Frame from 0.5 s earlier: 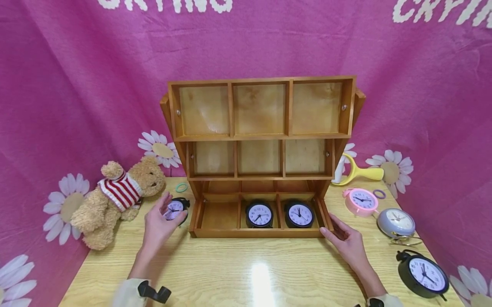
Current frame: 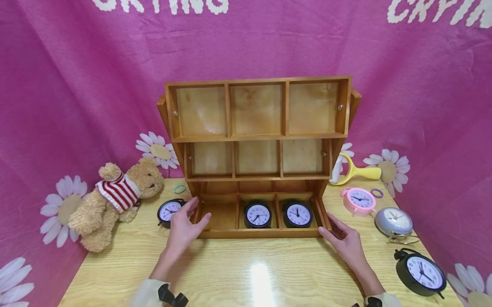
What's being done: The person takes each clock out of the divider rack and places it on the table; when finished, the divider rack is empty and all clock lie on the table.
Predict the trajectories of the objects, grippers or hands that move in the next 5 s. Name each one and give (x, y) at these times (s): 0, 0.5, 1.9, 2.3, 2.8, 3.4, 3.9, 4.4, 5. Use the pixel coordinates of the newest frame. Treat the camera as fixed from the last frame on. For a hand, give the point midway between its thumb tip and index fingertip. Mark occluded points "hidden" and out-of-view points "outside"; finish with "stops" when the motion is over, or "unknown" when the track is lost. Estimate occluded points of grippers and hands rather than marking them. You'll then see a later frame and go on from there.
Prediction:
small black alarm clock: (258, 215) (258, 215) (260, 213) (260, 213) (261, 212) (253, 204) (233, 214) (208, 225) (165, 240)
left hand: (208, 204) (241, 206) (265, 219) (265, 218) (265, 213) (256, 206) (237, 213) (212, 222) (173, 235)

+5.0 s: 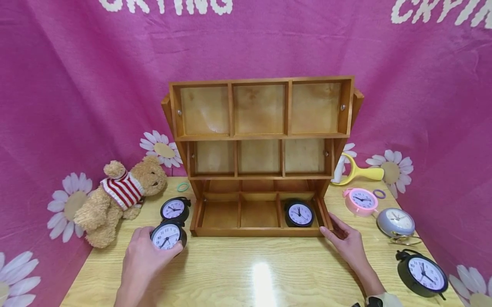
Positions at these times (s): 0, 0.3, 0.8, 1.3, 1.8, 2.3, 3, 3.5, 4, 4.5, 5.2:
small black alarm clock: (168, 237) (150, 240) (142, 244) (140, 238) stops
left hand: (175, 233) (158, 237) (151, 242) (148, 237) (148, 226) (190, 214) (256, 207) (285, 208) (300, 207) (304, 215) (304, 216)

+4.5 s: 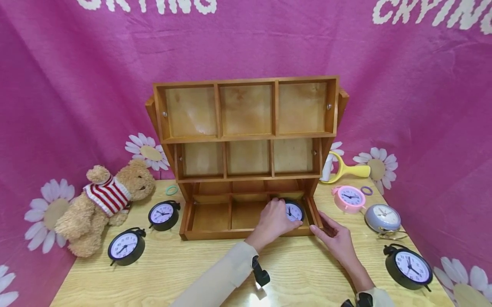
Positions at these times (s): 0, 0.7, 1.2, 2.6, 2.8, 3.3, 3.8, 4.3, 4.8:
small black alarm clock: (291, 212) (291, 212) (292, 211) (281, 206) (273, 208) (252, 215) (222, 220) (183, 226) (157, 238)
left hand: (294, 215) (294, 216) (296, 212) (284, 206) (277, 208) (257, 215) (227, 219) (190, 222) (166, 233)

